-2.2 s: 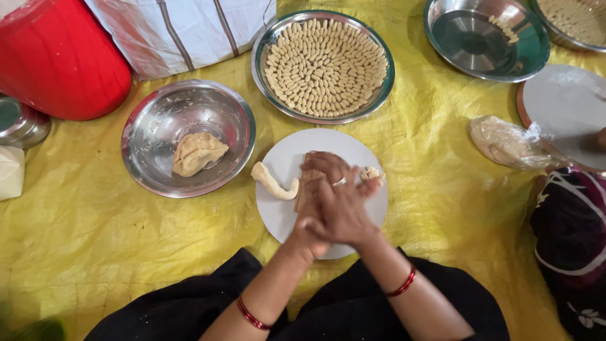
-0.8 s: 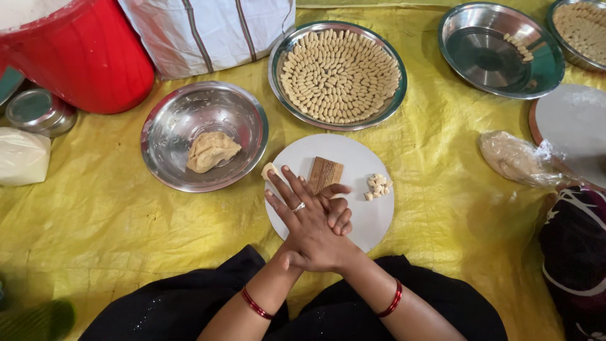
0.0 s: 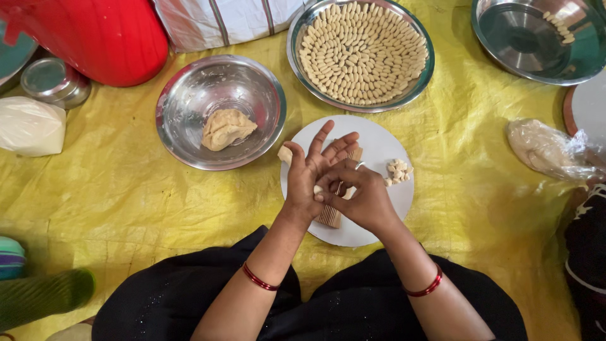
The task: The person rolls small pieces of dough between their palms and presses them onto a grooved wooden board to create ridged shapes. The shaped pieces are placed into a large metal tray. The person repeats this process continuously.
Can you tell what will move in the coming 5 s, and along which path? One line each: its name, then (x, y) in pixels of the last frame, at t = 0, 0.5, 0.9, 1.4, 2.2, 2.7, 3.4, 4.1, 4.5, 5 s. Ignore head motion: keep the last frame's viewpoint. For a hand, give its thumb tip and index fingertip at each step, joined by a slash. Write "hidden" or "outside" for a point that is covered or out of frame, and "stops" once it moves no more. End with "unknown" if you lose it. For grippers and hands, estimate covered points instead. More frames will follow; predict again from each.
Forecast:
small dough piece: (318, 191) (378, 150) (353, 175) (344, 172) (381, 130) (417, 85) hidden hidden hidden hidden
left hand: (283, 143)/(333, 125) (337, 206)/(336, 172) (346, 220)/(338, 184) (343, 221)/(336, 186) (341, 221)/(331, 179) (342, 203)/(337, 185) (340, 207)/(337, 181) (352, 221)/(344, 170) (356, 172)/(355, 161) (333, 159)/(341, 153)
right hand: (322, 199)/(325, 183) (374, 154)/(377, 147) (347, 178)/(351, 171) (345, 170)/(355, 147) (383, 135)/(385, 129) (417, 87)/(424, 82) (428, 90)/(426, 88) (416, 175)/(414, 161) (402, 159)/(401, 152) (408, 151)/(405, 149)

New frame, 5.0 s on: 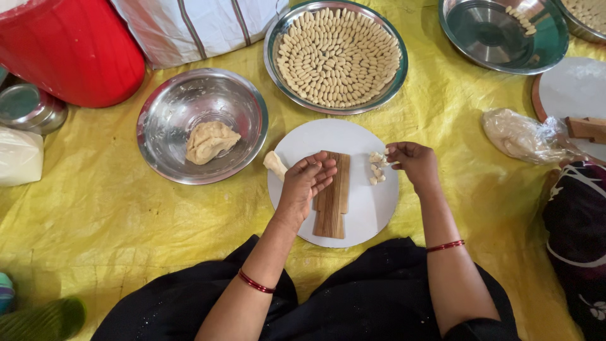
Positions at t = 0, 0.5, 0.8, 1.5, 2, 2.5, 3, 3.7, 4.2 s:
small dough piece: (389, 163) (333, 197) hidden hidden hidden hidden (304, 199) (310, 189) (338, 175)
left hand: (318, 162)/(326, 156) (314, 166)/(350, 162) (304, 166)/(341, 154) (306, 171)/(340, 150) (314, 171)/(347, 168) (298, 172)/(319, 197) (264, 152)/(315, 133) (273, 152)/(300, 138) (338, 209)/(323, 170)
right hand: (391, 149)/(388, 148) (336, 172)/(331, 156) (302, 197)/(299, 151) (279, 237)/(275, 177) (273, 250)/(266, 180) (285, 244)/(267, 188) (314, 201)/(311, 181) (309, 193)/(310, 189) (336, 178)/(342, 172)

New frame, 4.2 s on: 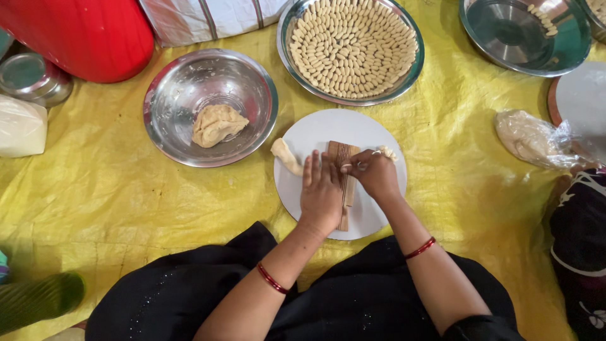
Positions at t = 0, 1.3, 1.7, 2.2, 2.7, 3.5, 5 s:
small dough piece: (345, 168) (350, 153) (403, 88) (406, 76) hidden hidden hidden
left hand: (344, 202)/(331, 161) (336, 202)/(331, 185) (333, 209)/(331, 190) (339, 204)/(333, 185) (339, 206)/(331, 187) (339, 207)/(332, 189) (334, 161)/(324, 138)
right hand: (343, 170)/(349, 164) (352, 160)/(357, 149) (410, 92)/(416, 88) (406, 75)/(416, 73) (420, 63)/(419, 61) (414, 70)/(414, 73) (428, 78)/(411, 79)

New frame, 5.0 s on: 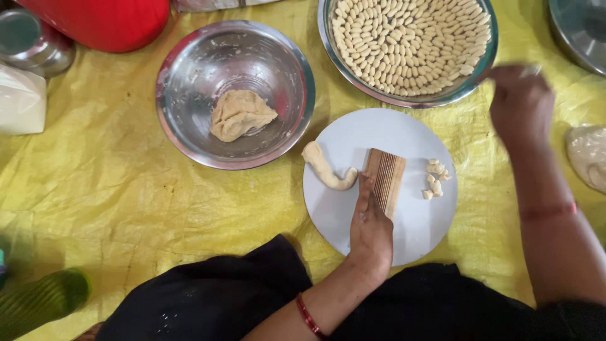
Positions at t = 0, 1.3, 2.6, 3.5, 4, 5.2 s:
left hand: (373, 186)/(364, 158) outside/(243, 325) outside/(315, 308) (397, 200)/(404, 189) (376, 181)/(395, 176) (372, 182)/(381, 177)
right hand: (501, 88)/(478, 86) (321, 263)/(316, 257) (392, 227)/(398, 214) (447, 211)/(446, 203) (449, 201)/(448, 193) (471, 207)/(480, 208)

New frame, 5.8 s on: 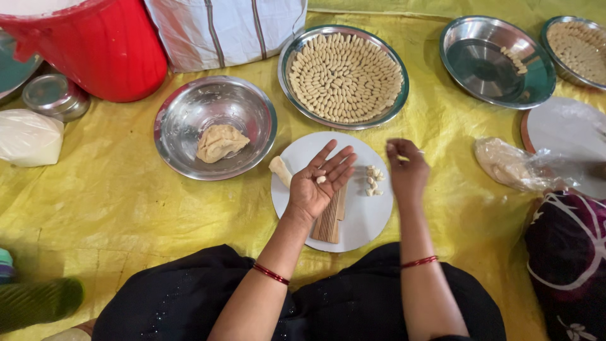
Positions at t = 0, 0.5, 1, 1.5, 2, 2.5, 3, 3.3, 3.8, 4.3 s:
small dough piece: (321, 179) hidden hidden hidden hidden hidden (309, 187) (340, 176) (331, 178) (337, 169)
left hand: (323, 169)/(336, 145) (316, 170)/(330, 156) (312, 175)/(328, 156) (291, 154)/(329, 143) (298, 162)/(328, 151) (302, 156)/(335, 162) (268, 146)/(305, 133) (323, 190)/(318, 172) (330, 205)/(323, 174) (320, 198)/(321, 170)
right hand: (388, 148)/(391, 144) (316, 175)/(326, 129) (295, 201)/(296, 153) (290, 207)/(292, 153) (289, 198)/(298, 148) (315, 186)/(295, 147) (310, 190)/(314, 182) (340, 179)/(344, 173) (333, 183)/(339, 168) (337, 168)/(345, 159)

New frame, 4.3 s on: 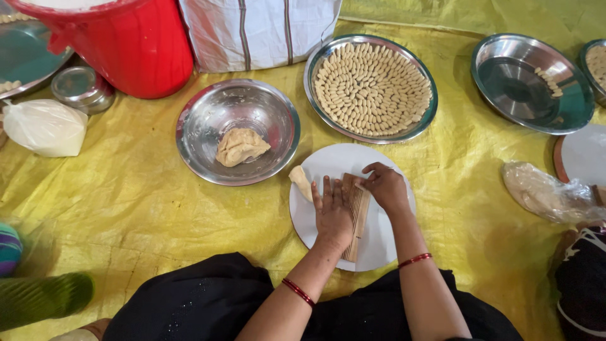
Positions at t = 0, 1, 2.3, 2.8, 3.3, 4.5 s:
small dough piece: (360, 186) (374, 164) stops
left hand: (338, 212)/(341, 184) (348, 218)/(340, 186) (371, 201)/(383, 181) (344, 188)/(385, 177) (337, 175)/(362, 205) (345, 227)/(341, 195)
right hand: (357, 182)/(365, 174) (400, 218)/(408, 203) (323, 210)/(342, 156) (311, 233)/(322, 175) (315, 237)/(310, 206) (346, 202)/(349, 194)

